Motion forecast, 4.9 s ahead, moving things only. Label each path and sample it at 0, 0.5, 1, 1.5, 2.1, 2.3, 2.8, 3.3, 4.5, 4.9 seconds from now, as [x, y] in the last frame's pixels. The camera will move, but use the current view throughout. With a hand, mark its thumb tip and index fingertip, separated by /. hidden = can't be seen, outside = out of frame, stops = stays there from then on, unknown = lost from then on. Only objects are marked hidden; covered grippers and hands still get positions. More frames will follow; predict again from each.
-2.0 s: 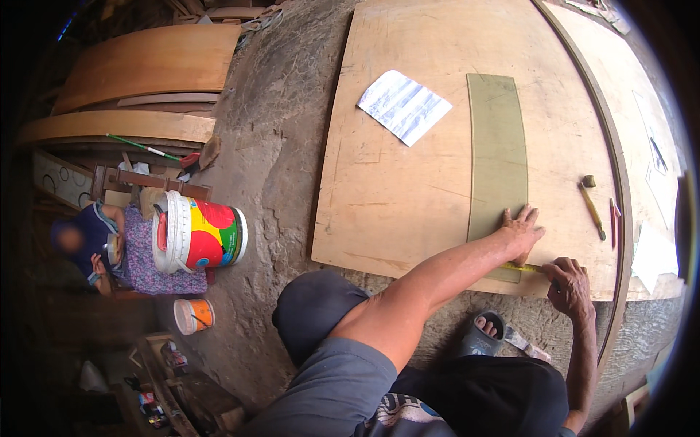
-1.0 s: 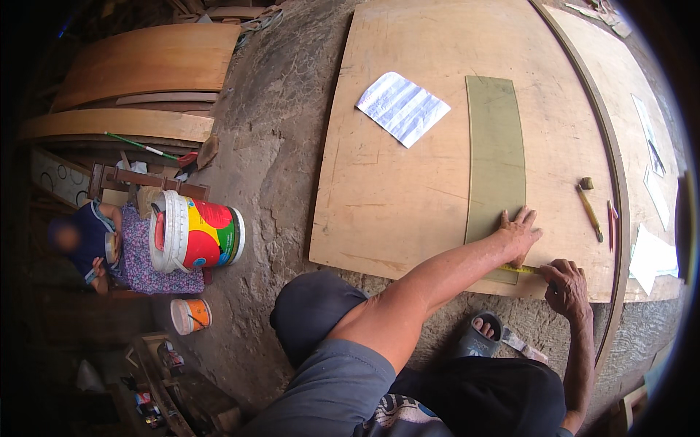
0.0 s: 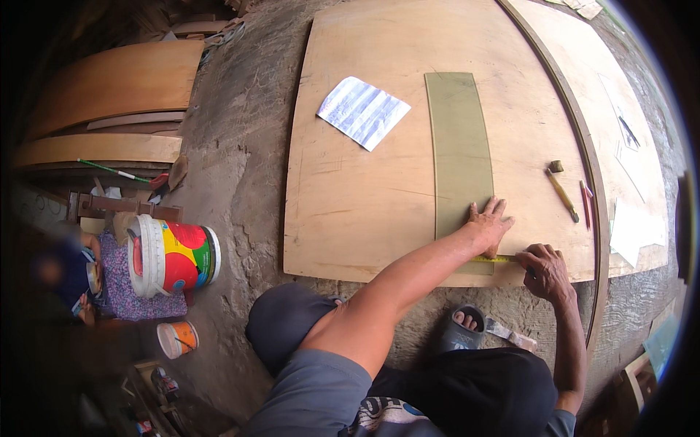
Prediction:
blue and orange tape measure: [534, 269] [532, 267] [533, 268] [548, 241] [558, 243] [559, 242] [559, 242] [558, 242] [535, 240] [551, 240]
left hand: [489, 258]/[511, 218] [489, 259]/[510, 218] [494, 258]/[512, 216] [392, 185]/[399, 155] [347, 165]/[340, 138] [348, 152]/[337, 130] [349, 147]/[342, 127] [344, 147]/[344, 129] [313, 143]/[312, 113] [278, 302]/[311, 267]
right hand: [532, 273]/[521, 260] [532, 274]/[520, 259] [531, 274]/[520, 258] [543, 237]/[550, 219] [549, 227]/[558, 214] [549, 228]/[558, 214] [549, 229]/[558, 215] [548, 229]/[557, 215] [526, 222]/[556, 206] [524, 250]/[536, 211]

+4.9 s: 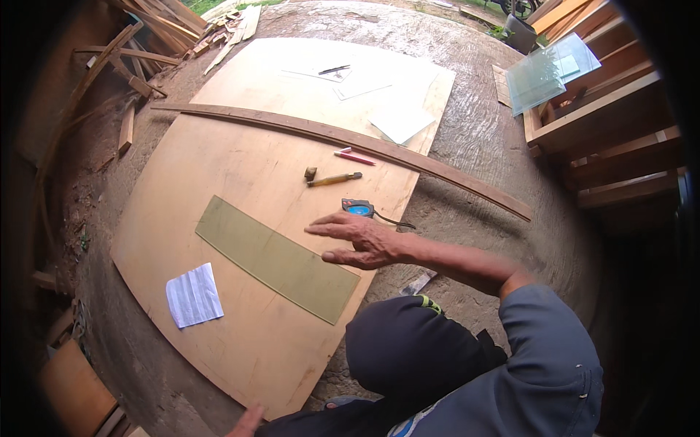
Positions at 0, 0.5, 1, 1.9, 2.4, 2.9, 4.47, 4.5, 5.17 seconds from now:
left hand: outside/[263, 412] outside/[272, 427] outside outside outside [632, 359]/[603, 379] unknown
right hand: [327, 260]/[309, 231] [341, 351]/[353, 334] [431, 420]/[424, 385] [635, 347]/[619, 354] [647, 263]/[635, 271] [640, 183]/[630, 193] [636, 212]/[621, 207] [640, 219]/[623, 213] [604, 223]/[591, 223]

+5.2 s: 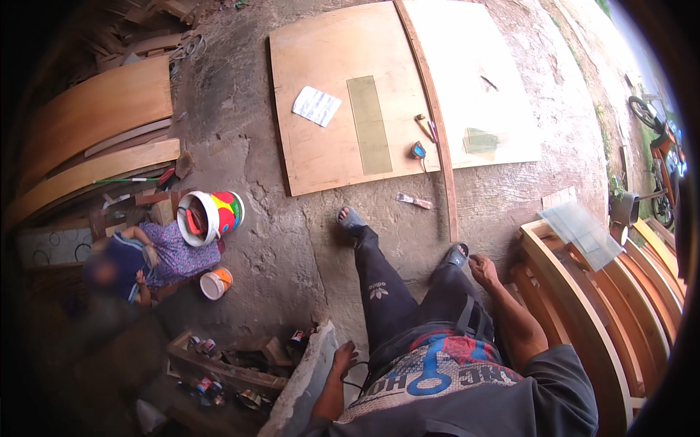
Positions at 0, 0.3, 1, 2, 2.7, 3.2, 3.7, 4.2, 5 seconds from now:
blue and orange tape measure: [418, 151] [418, 151] [418, 151] [417, 151] [387, 153] [377, 157] [408, 158] stops
left hand: [349, 342]/[352, 341] [296, 272]/[298, 268] [339, 162]/[339, 156] [373, 167]/[376, 156] [372, 175]/[374, 163] [367, 156]/[366, 158] [357, 160]/[351, 159] [393, 175]/[392, 159] [405, 173]/[400, 156]
right hand: [470, 262]/[470, 259] [457, 267]/[459, 267] [439, 137]/[437, 137] [414, 162]/[417, 146] [386, 161]/[387, 147] [380, 165]/[371, 154] [411, 161]/[403, 154] stops

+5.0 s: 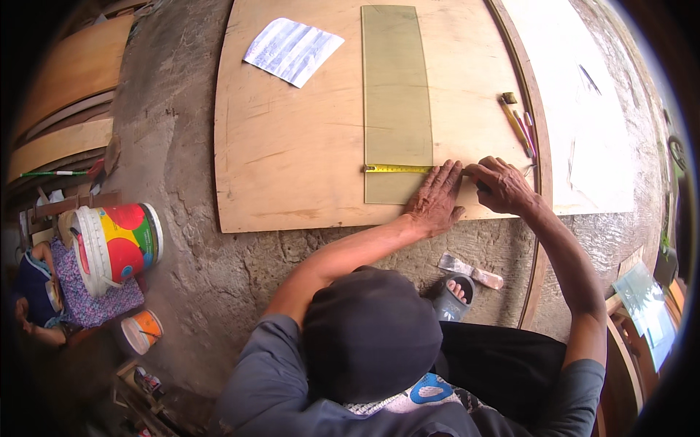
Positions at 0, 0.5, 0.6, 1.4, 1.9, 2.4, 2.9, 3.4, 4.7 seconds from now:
red marking pen: [524, 133] [524, 133] [524, 133] [524, 133] [520, 128] [474, 147] [449, 179] [445, 178] [462, 186]
right hand: [484, 191]/[468, 170] [475, 203]/[466, 168] [475, 202]/[468, 168] [522, 136]/[521, 136] [526, 134]/[524, 132] [468, 148]/[475, 153] [439, 183]/[436, 178] [434, 185]/[434, 177] [447, 182]/[441, 185]

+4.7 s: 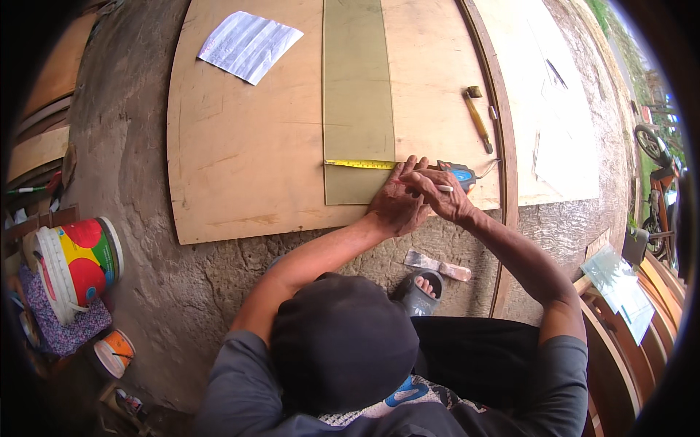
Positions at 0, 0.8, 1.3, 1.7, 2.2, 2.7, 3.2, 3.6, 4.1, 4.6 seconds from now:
blue and orange tape measure: [459, 177] [459, 177] [459, 177] [459, 177] [453, 177] [463, 89] [436, 45] stops
red marking pen: [427, 184] [413, 177] [413, 179] [420, 174] [441, 160] [456, 75] [430, 36] [432, 40] [426, 37] [434, 37]
left hand: [429, 207]/[435, 173] [430, 199]/[432, 176] [431, 200]/[433, 176] [431, 207]/[434, 174] [426, 209]/[430, 171] [346, 122]/[337, 102] [329, 71]/[314, 43] [336, 69]/[323, 44] stops
right hand: [411, 179]/[403, 181] [404, 179]/[402, 175] [403, 180]/[401, 177] [408, 176]/[405, 168] [447, 186]/[433, 166] [460, 102]/[447, 85] [437, 54]/[422, 47] [437, 61]/[423, 49] [434, 57]/[419, 42] [439, 57]/[425, 36]

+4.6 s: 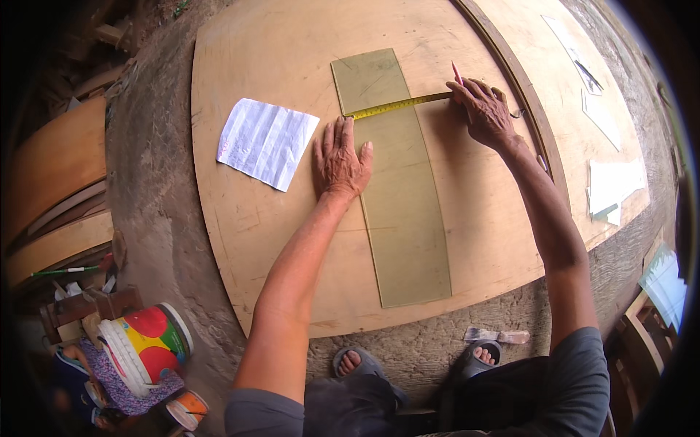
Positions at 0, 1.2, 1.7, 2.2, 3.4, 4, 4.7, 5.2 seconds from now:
blue and orange tape measure: [470, 96] [475, 103] [475, 103] [475, 103] [469, 103] [500, 126] [586, 150] [567, 145]
red marking pen: [460, 81] [432, 104] [435, 103] [433, 103] [474, 86] [507, 109] [596, 131] [576, 129]
right hand: [472, 106]/[451, 84] [413, 102]/[412, 106] [417, 100]/[415, 104] [417, 101]/[416, 104] [466, 115]/[460, 93] [491, 134]/[495, 112] [581, 145]/[587, 131] [565, 142]/[566, 131]

